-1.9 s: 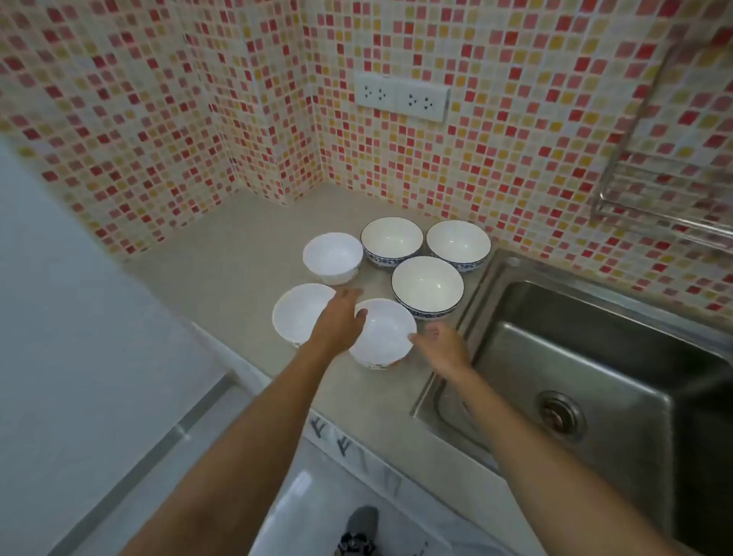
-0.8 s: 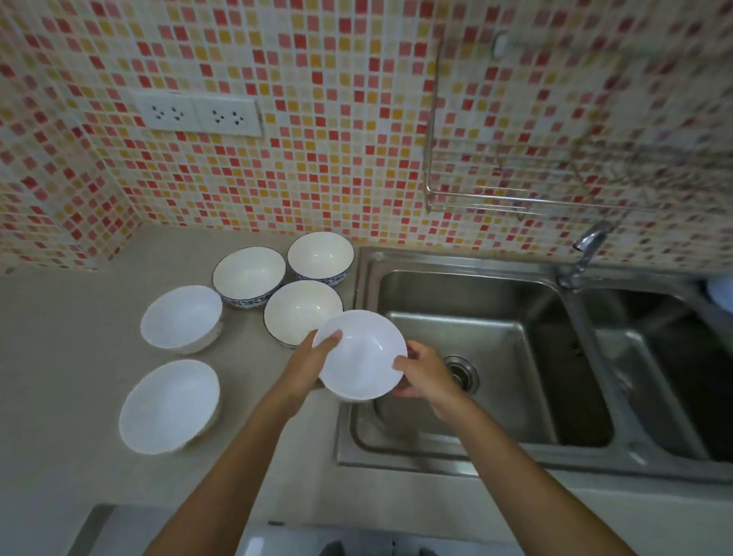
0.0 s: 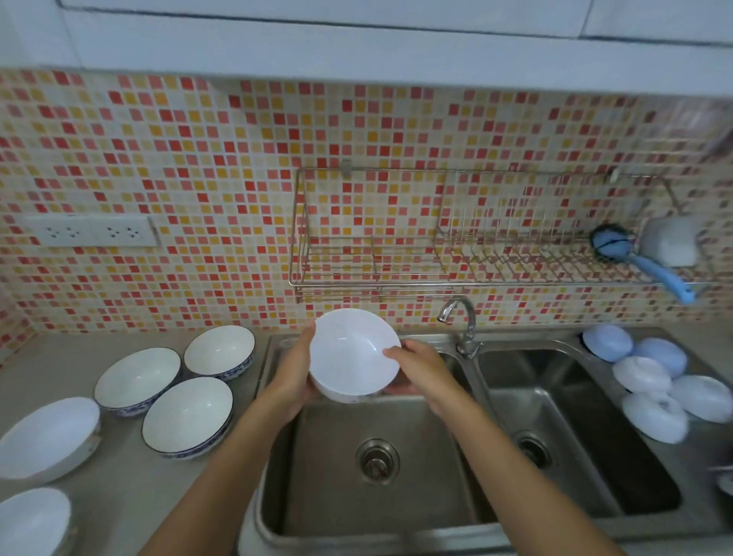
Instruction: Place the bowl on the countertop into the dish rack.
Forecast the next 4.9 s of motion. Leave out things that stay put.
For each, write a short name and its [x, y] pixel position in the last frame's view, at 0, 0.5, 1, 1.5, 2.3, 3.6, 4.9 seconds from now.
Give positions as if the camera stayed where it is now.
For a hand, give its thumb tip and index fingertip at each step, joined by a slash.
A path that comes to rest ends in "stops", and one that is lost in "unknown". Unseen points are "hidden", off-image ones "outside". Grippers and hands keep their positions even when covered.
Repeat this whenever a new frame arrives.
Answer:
white bowl with cartoon print: [353, 354] [376, 265] [421, 224] [415, 245] [415, 251] hidden [407, 252]
white bowl with small print: [32, 525] [32, 525] [32, 525] [32, 525] [32, 525] [32, 525] [274, 346]
left hand: [319, 319]/[337, 318] [336, 232]/[343, 233] [435, 233]/[416, 200] [420, 270]/[428, 227] [416, 250]/[413, 237] [14, 489]/outside [227, 325]/[241, 329]
right hand: [384, 352]/[384, 347] [455, 258]/[454, 251] [447, 271]/[461, 250] [444, 272]/[456, 252] [447, 274]/[457, 263] [87, 497]/[118, 443] [308, 320]/[302, 341]

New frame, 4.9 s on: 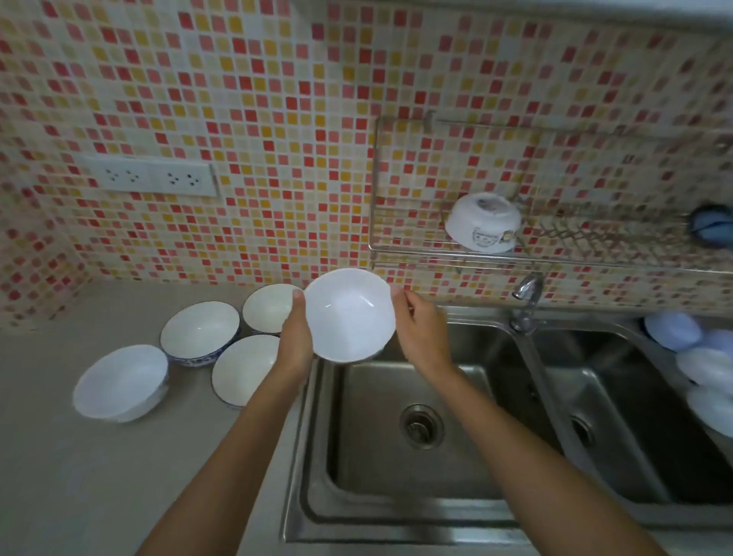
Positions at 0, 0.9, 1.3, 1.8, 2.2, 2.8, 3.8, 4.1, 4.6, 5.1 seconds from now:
white bowl with small print: [349, 314] [447, 195] [425, 211] [412, 219] stops
white bowl with bear print: [121, 383] [121, 383] [121, 383] [121, 383] [121, 383] [121, 383] [130, 382] [128, 385] [269, 328] [367, 284]
left hand: [307, 289]/[316, 294] [463, 179]/[420, 154] [447, 234]/[430, 185] [434, 249]/[429, 195] [441, 231]/[428, 210] [424, 262]/[408, 229] [91, 393]/[74, 394] [84, 388]/[88, 392] [225, 308]/[235, 312] [328, 264]/[335, 264]
right hand: [394, 291]/[384, 312] [492, 266]/[497, 244] [493, 265]/[497, 243] [489, 267]/[496, 244] [489, 267]/[497, 243] [459, 293]/[469, 265] [130, 394]/[155, 396] [150, 400]/[150, 398] [290, 353]/[291, 361] [462, 278]/[453, 277]

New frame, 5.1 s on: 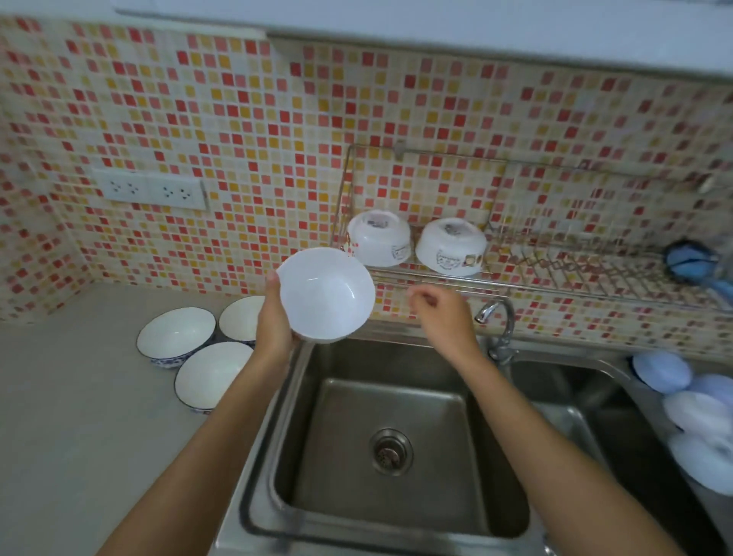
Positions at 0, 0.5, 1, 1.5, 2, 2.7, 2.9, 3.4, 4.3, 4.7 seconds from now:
white bowl with bear print: [325, 295] [410, 243] [466, 208] [456, 228] [457, 244] stops
bowl with blue patterned bands: [213, 376] [213, 376] [213, 376] [213, 376] [213, 376] [213, 376] [213, 376] [213, 376] [219, 377] [250, 357]
left hand: [280, 271]/[293, 272] [378, 209]/[384, 212] [470, 188]/[451, 165] [473, 240]/[471, 199] [470, 259]/[473, 224] [437, 229]/[437, 202] [401, 240]/[390, 219] [382, 286]/[375, 258] [184, 393]/[186, 404] [222, 349]/[228, 345]
right hand: [411, 293]/[404, 292] [475, 281]/[492, 261] [483, 277]/[487, 270] [475, 285]/[492, 261] [481, 281]/[493, 264] [480, 283]/[492, 263] [482, 281]/[492, 263] [434, 318]/[453, 296] [247, 389]/[256, 375] [281, 378]/[283, 364]

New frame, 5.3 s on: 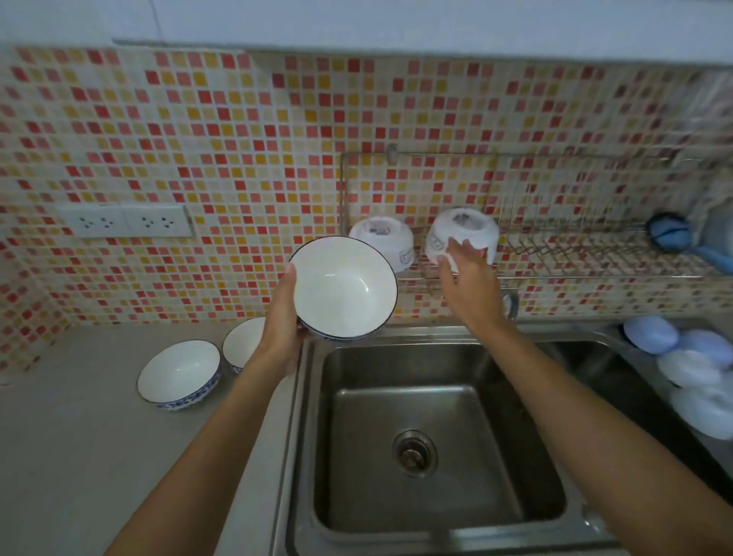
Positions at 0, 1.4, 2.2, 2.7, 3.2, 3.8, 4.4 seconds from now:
bowl with blue patterned bands: [342, 288] [399, 218] [392, 245] [393, 243] [383, 245] stops
left hand: [288, 266]/[306, 261] [424, 233]/[419, 205] [415, 277]/[414, 226] [394, 239]/[385, 230] [395, 268]/[383, 239] [341, 339]/[322, 306] [237, 340]/[226, 320]
right hand: [443, 260]/[451, 243] [464, 267]/[476, 252] [463, 269]/[475, 255] [461, 266]/[470, 252] [456, 287]/[477, 259] [375, 366]/[391, 337] [266, 357]/[289, 341]

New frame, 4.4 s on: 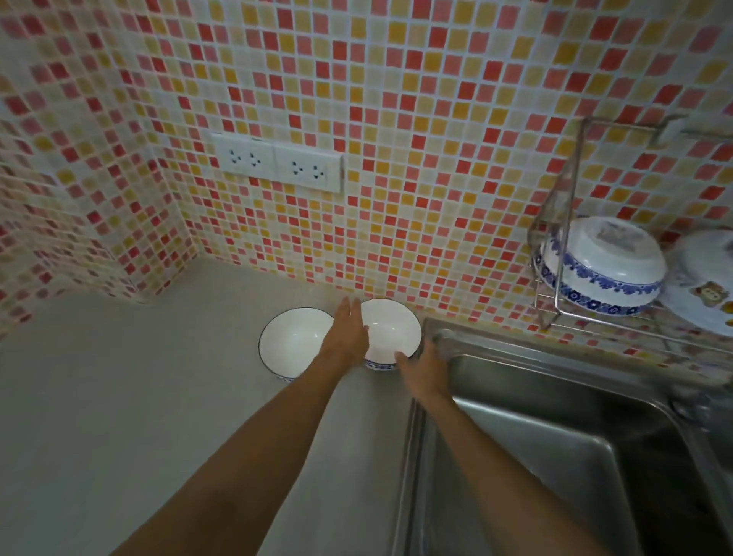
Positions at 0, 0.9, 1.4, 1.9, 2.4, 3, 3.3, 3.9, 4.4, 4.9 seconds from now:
blue floral bowl: [388, 334] [456, 385] [627, 429] outside outside outside outside outside outside [726, 284]
left hand: [365, 325]/[354, 297] [429, 348]/[434, 349] [576, 384]/[577, 369] outside outside outside outside outside outside [677, 289]/[674, 243]
right hand: [393, 354]/[418, 339] [484, 417]/[477, 401] outside outside outside outside outside outside outside outside

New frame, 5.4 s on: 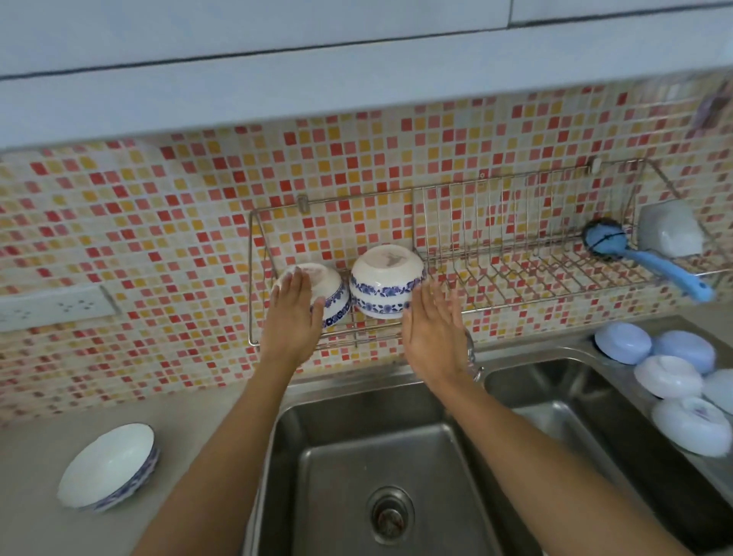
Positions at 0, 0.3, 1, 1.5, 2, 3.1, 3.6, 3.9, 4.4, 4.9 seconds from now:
blue floral bowl: [109, 467] [109, 467] [109, 467] [108, 467] [131, 466] [255, 406] [284, 330] [295, 260] [306, 237] [322, 255]
left hand: [322, 299]/[305, 273] [320, 312]/[305, 284] [99, 474]/[59, 458] [65, 484]/[50, 482] [83, 477]/[91, 468] [183, 399]/[224, 381] [213, 315]/[241, 307] [251, 227]/[247, 221] [324, 246]/[306, 213] [342, 271]/[333, 234]
right hand: [407, 309]/[420, 288] [407, 315]/[420, 292] [240, 478]/[256, 437] [121, 472]/[154, 451] [150, 480]/[169, 461] [352, 334]/[372, 305] [391, 332]/[404, 319] [387, 333]/[400, 317] [384, 335]/[396, 313] [383, 333]/[393, 312]

